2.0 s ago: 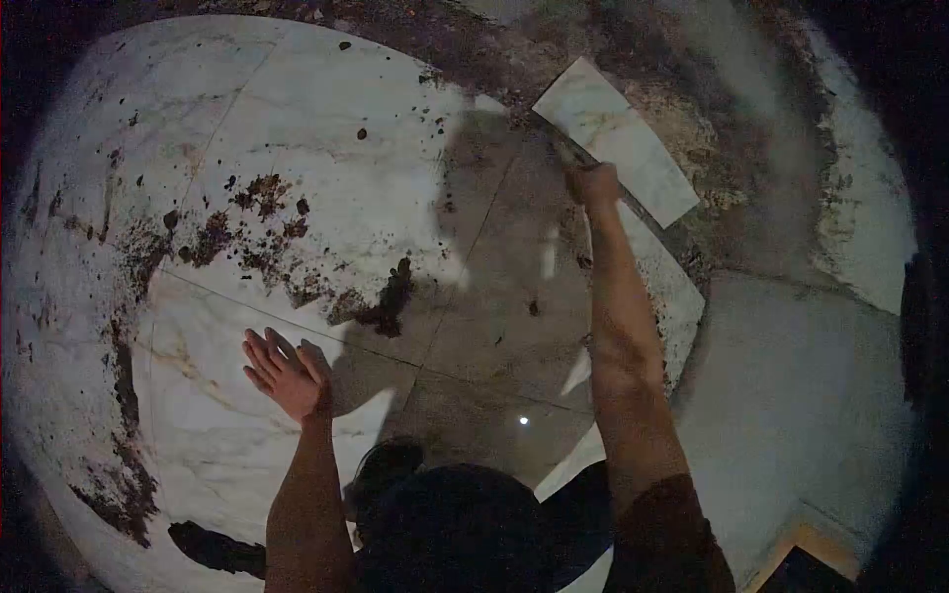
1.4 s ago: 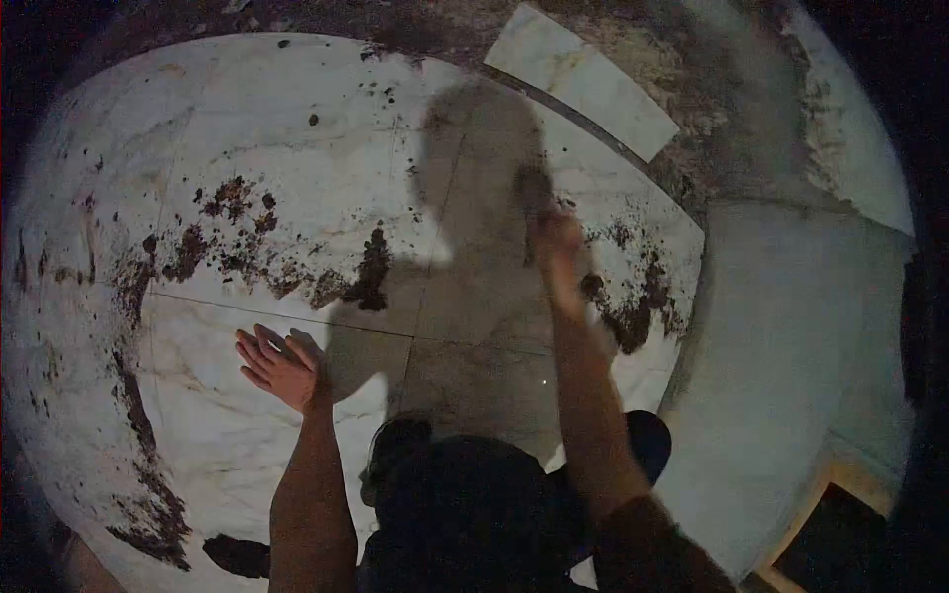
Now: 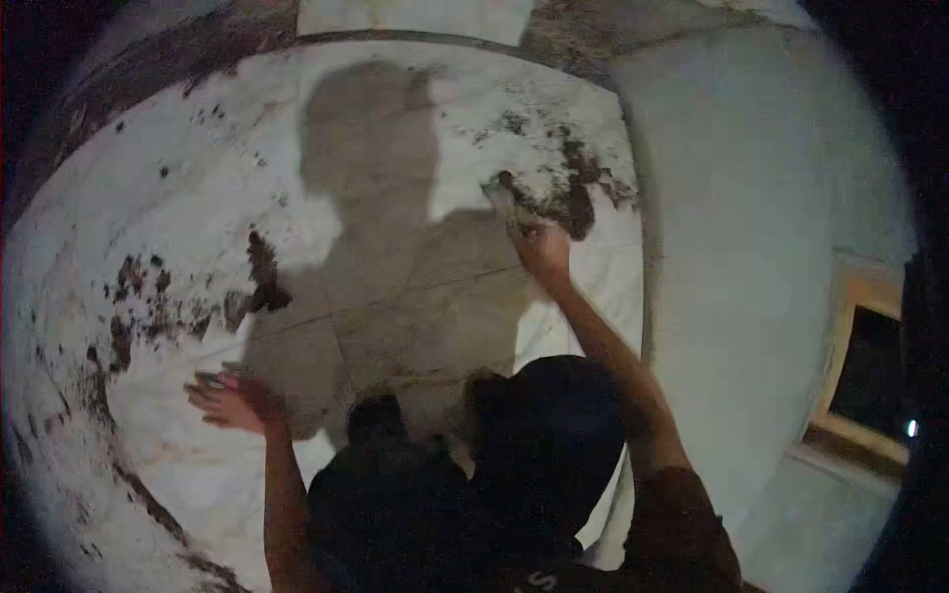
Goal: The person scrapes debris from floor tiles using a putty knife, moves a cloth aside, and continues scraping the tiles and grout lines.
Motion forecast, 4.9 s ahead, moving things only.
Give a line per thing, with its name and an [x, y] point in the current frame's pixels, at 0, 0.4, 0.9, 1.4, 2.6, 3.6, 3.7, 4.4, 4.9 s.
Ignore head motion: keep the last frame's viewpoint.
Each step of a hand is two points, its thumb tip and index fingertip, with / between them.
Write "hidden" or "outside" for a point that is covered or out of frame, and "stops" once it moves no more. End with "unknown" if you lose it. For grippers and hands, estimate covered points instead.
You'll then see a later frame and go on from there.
metal putty knife: [507, 209] [569, 319] [585, 276] [609, 210] [602, 253] [590, 213] [563, 239] [544, 166] [527, 158]
left hand: [225, 367]/[195, 370] [222, 369]/[193, 375] [213, 388]/[175, 389] [123, 286]/[83, 281] [480, 162]/[468, 144] [493, 218]/[471, 194] [495, 221]/[478, 196] [501, 251]/[484, 228] [495, 251]/[477, 231]
right hand: [509, 243]/[524, 243] [574, 333]/[581, 325] [577, 273]/[587, 270] [614, 220]/[616, 229] [608, 270]/[610, 270] [599, 223]/[598, 219] [574, 249]/[576, 242] [555, 191]/[559, 190] [541, 192]/[544, 187]

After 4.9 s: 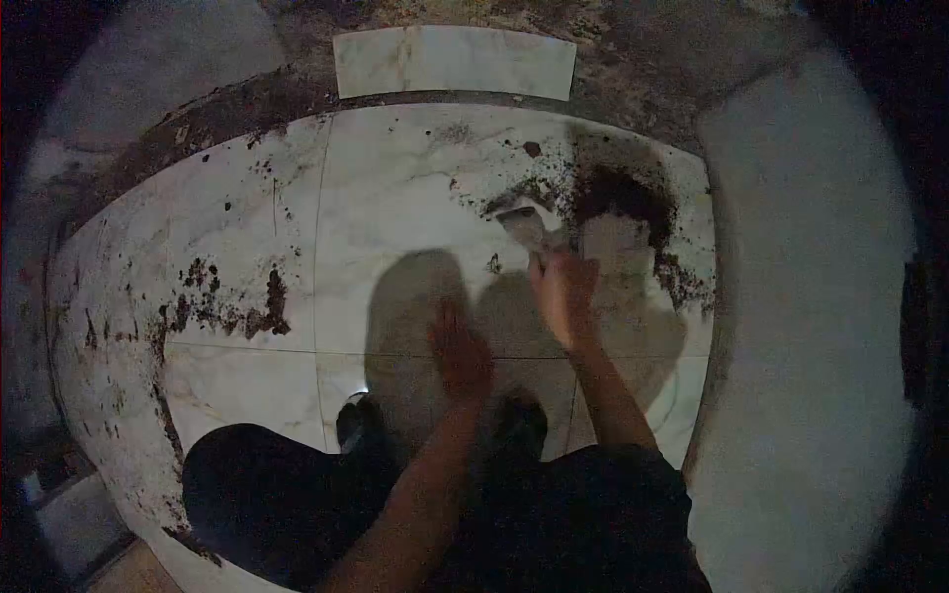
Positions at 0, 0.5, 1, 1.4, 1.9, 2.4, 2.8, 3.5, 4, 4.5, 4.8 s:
metal putty knife: [528, 234] [502, 225] [493, 209] [555, 288] [531, 280] [500, 166] [453, 122] [446, 110] [410, 117] [387, 118] [380, 211]
left hand: [476, 334]/[460, 308] [476, 332]/[458, 303] [477, 333]/[458, 299] [436, 302]/[414, 280] [417, 296]/[387, 279] [415, 297]/[388, 277] [421, 302]/[396, 279] [426, 305]/[397, 287] [418, 301]/[392, 284] [419, 296]/[391, 277] [426, 300]/[396, 280]
right hand: [538, 276]/[548, 270] [505, 255]/[514, 259] [499, 238]/[510, 241] [559, 322]/[571, 318] [544, 305]/[549, 287] [506, 186]/[525, 188] [465, 135]/[473, 138] [458, 113]/[469, 119] [421, 125]/[431, 128] [400, 133]/[404, 129] [390, 239]/[391, 239]

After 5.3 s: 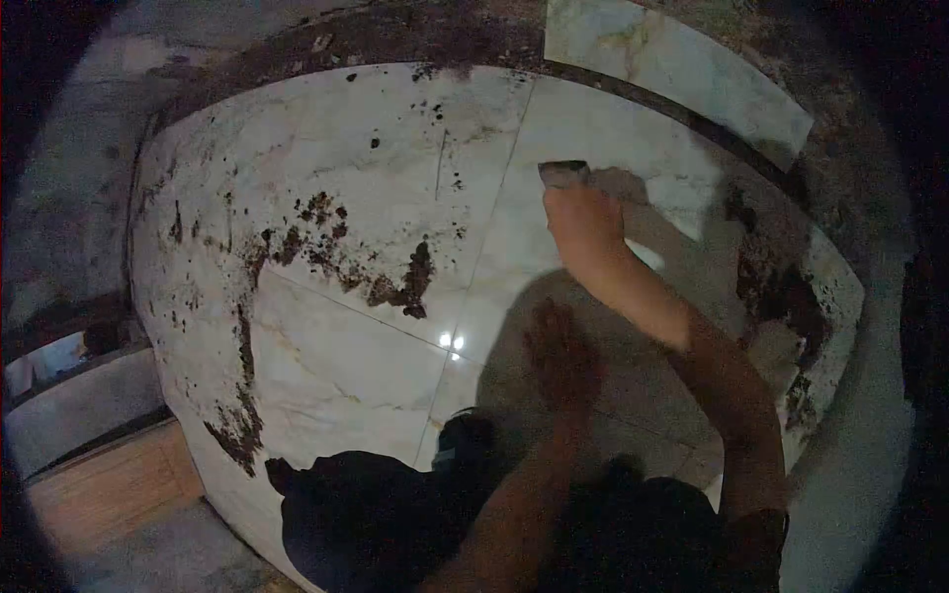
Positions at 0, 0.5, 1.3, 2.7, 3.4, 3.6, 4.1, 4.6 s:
metal putty knife: [564, 178] [555, 152] [699, 138] [747, 174] [752, 296] [678, 449] [763, 331] [755, 331]
right hand: [563, 207]/[568, 202] [547, 179]/[550, 170] [697, 139]/[717, 136] [744, 165]/[756, 168] [742, 336]/[752, 339] [669, 486]/[678, 489] [766, 346]/[774, 361] [741, 368]/[750, 382]

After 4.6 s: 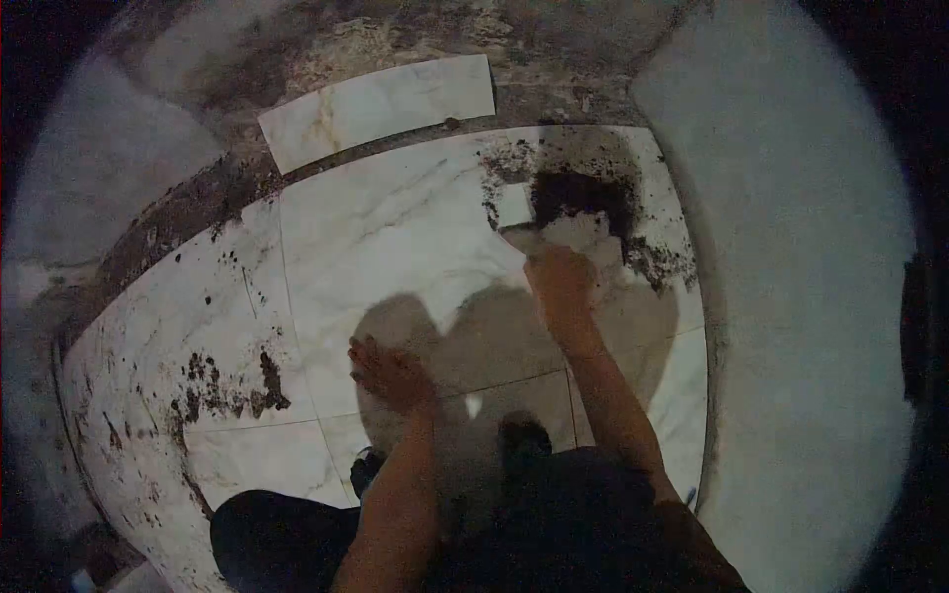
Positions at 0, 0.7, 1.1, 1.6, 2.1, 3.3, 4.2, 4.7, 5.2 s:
metal putty knife: [525, 242] [599, 348] [587, 348] [587, 379] [582, 366] [576, 368] [603, 349] [610, 370] [616, 393]
left hand: [395, 351]/[367, 336] [398, 346]/[367, 336] [395, 341]/[368, 334] [394, 340]/[365, 334] [395, 345]/[366, 336] [394, 342]/[368, 332] [387, 337]/[363, 323] [403, 329]/[384, 311] [431, 327]/[418, 306]
right hand: [536, 277]/[558, 280] [611, 383]/[629, 382] [596, 377]/[611, 371] [596, 399]/[617, 392] [591, 390]/[609, 396] [578, 401]/[592, 400] [608, 383]/[618, 374] [610, 402]/[620, 396] [625, 427]/[631, 427]

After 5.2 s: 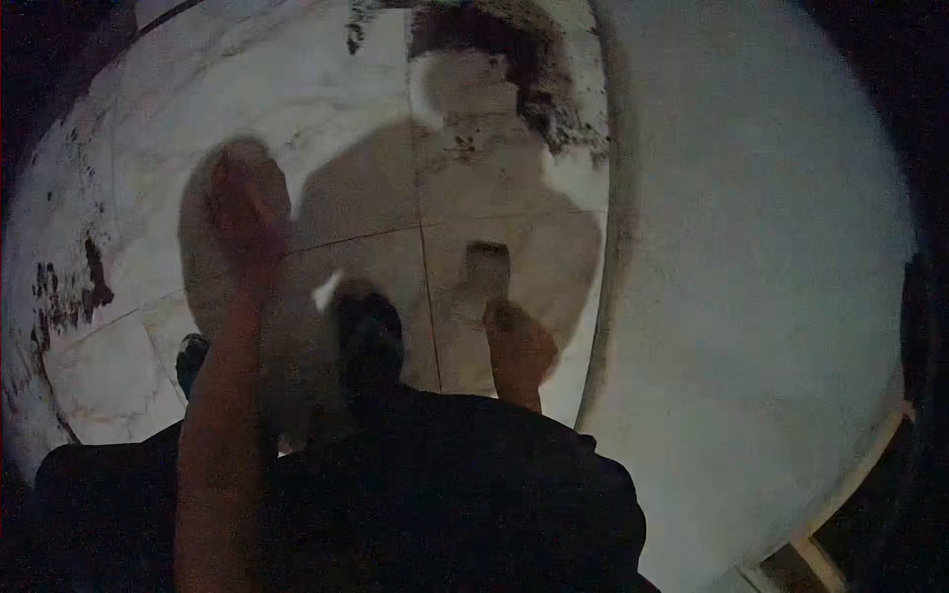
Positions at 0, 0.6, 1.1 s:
metal putty knife: [488, 271] [482, 279] [498, 219]
left hand: [252, 176]/[239, 150] [284, 171]/[277, 139] [286, 173]/[277, 139]
right hand: [497, 316]/[505, 317] [479, 320]/[495, 318] [496, 256]/[515, 258]

